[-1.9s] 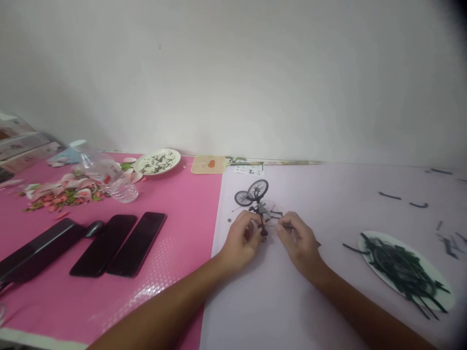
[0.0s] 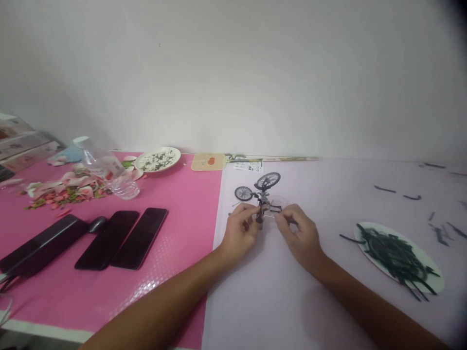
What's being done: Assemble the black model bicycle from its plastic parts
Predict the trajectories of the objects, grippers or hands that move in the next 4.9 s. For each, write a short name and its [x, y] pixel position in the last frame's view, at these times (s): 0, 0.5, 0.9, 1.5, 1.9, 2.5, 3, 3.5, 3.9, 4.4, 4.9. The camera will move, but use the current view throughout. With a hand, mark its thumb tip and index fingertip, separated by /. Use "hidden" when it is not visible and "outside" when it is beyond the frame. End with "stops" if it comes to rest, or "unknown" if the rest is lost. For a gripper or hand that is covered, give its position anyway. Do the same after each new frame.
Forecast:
black model bicycle: [263, 199] [262, 201] [264, 202] [261, 202] [259, 199] [235, 185] [236, 186] [238, 189] [241, 192] [249, 197] [240, 193]
small black screwdriver: [280, 218] [283, 219] [286, 222] [279, 219] [292, 206] [296, 205] [291, 204] stops
left hand: [264, 217]/[268, 209] [263, 216]/[265, 206] [264, 219]/[270, 213] [260, 218]/[267, 216] [255, 209]/[257, 202] [234, 191]/[233, 188] [238, 193]/[234, 188] [245, 196]/[238, 192] [248, 202]/[243, 198] [255, 208]/[251, 202] [247, 202]/[242, 199]
right hand: [278, 214]/[282, 225] [275, 217]/[275, 218] [280, 215]/[290, 233] [274, 218]/[276, 221] [286, 206]/[289, 209] [296, 203]/[297, 206] [293, 220]/[300, 225] [288, 209]/[292, 216] [279, 209]/[277, 205] [277, 211]/[275, 217] [275, 215]/[275, 222]

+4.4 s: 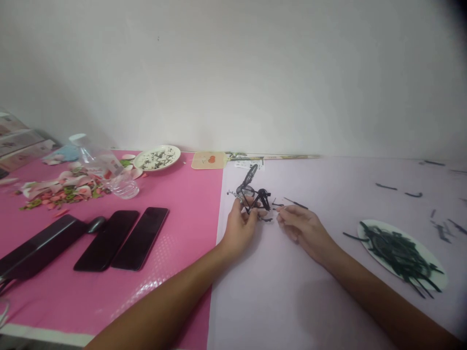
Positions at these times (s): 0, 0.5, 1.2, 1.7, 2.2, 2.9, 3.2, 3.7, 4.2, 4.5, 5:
black model bicycle: [252, 195] [243, 192] [236, 188] [236, 189] [236, 189] [213, 170] [225, 173] [231, 177] [237, 180] stops
left hand: [259, 206]/[254, 201] [250, 201]/[245, 197] [242, 199]/[236, 194] [242, 200]/[237, 195] [242, 199]/[237, 195] [220, 176]/[215, 173] [229, 182]/[224, 177] [238, 188]/[230, 179] [243, 191]/[235, 183] [246, 193]/[238, 186] [246, 193]/[237, 186]
right hand: [281, 210]/[279, 216] [279, 214]/[279, 221] [297, 205]/[296, 207] [300, 212]/[299, 217] [298, 215]/[298, 220] [291, 206]/[286, 202] [287, 214]/[278, 205] [286, 223]/[277, 213] [278, 220]/[276, 221] [278, 213]/[273, 213] [260, 206]/[254, 206]

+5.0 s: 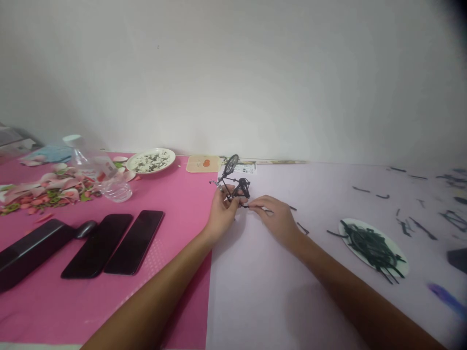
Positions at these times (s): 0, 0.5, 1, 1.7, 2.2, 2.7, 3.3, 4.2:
black model bicycle: [234, 185] [240, 189] [244, 191] [247, 192] stops
left hand: [241, 195]/[233, 189] [247, 201]/[240, 194] [249, 203]/[245, 195] [250, 205]/[248, 197] [250, 204]/[245, 195] [250, 207]/[245, 195] [254, 207]/[246, 196] [257, 213]/[246, 197]
right hand: [254, 207]/[249, 208] [253, 212]/[252, 206] [253, 213]/[252, 207] [253, 213]/[253, 205] [260, 209]/[258, 203] [258, 210]/[258, 205] [258, 208]/[265, 200] [260, 207]/[264, 201]

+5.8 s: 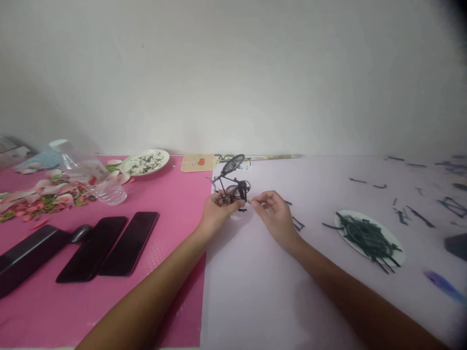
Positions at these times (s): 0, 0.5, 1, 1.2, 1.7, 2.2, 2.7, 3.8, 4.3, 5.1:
black model bicycle: [233, 187] [207, 174] [211, 176] [215, 178] [219, 180] [220, 180] [230, 185] [231, 186] [231, 186] [234, 189]
left hand: [245, 202]/[235, 194] [221, 185]/[212, 181] [223, 188]/[215, 183] [227, 191]/[219, 185] [230, 193]/[222, 188] [232, 194]/[224, 188] [242, 201]/[235, 195] [243, 201]/[236, 195] stops
right hand: [254, 202]/[259, 202] [227, 239]/[220, 212] [239, 220]/[230, 211] [246, 213]/[236, 209] [252, 206]/[246, 206] [263, 201]/[260, 201] [258, 203]/[256, 197] [266, 201]/[256, 203] [253, 206]/[248, 203] [253, 204]/[248, 202]

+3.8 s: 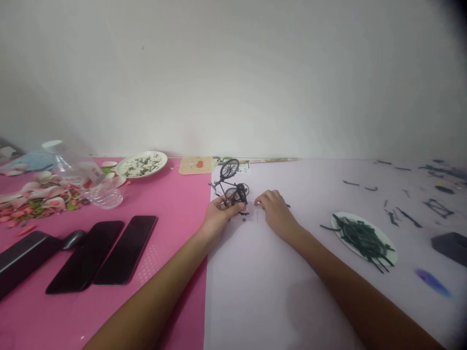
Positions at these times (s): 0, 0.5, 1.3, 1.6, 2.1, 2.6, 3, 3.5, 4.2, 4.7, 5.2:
black model bicycle: [231, 189] [232, 189] [235, 192] [237, 193] [237, 193] [237, 195] [236, 196] [240, 196] [238, 194] [240, 194] [242, 196]
right hand: [266, 204]/[255, 205] [254, 208]/[249, 206] [254, 207]/[249, 205] [255, 207]/[249, 207] [254, 209]/[248, 209] [255, 208]/[251, 209] [257, 208]/[252, 209] [257, 208]/[253, 210] [254, 211]/[261, 219] [256, 210]/[262, 220] [257, 207]/[256, 204]

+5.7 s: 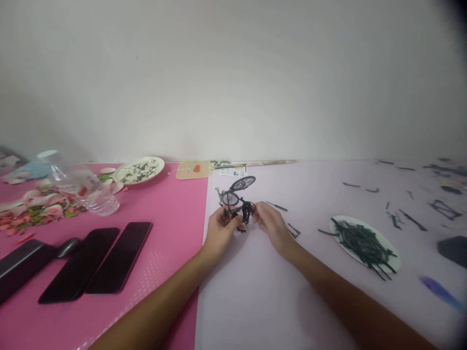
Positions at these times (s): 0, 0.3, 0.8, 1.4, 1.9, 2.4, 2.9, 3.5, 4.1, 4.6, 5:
left hand: [244, 215]/[239, 211] [244, 217]/[239, 211] [244, 217]/[240, 211] [247, 214]/[242, 212] [247, 215]/[242, 212] [247, 215]/[241, 211] [245, 212]/[239, 210] [238, 208]/[232, 200] [239, 210]/[239, 209] [240, 208]/[235, 210] [238, 205]/[233, 208]
right hand: [259, 205]/[257, 220] [256, 207]/[255, 218] [254, 208]/[253, 217] [253, 209]/[251, 214] [252, 210]/[251, 214] [252, 211]/[253, 216] [248, 212]/[250, 217] [253, 211]/[257, 216] [250, 216]/[249, 219] [249, 217]/[245, 216] [250, 216]/[245, 214]

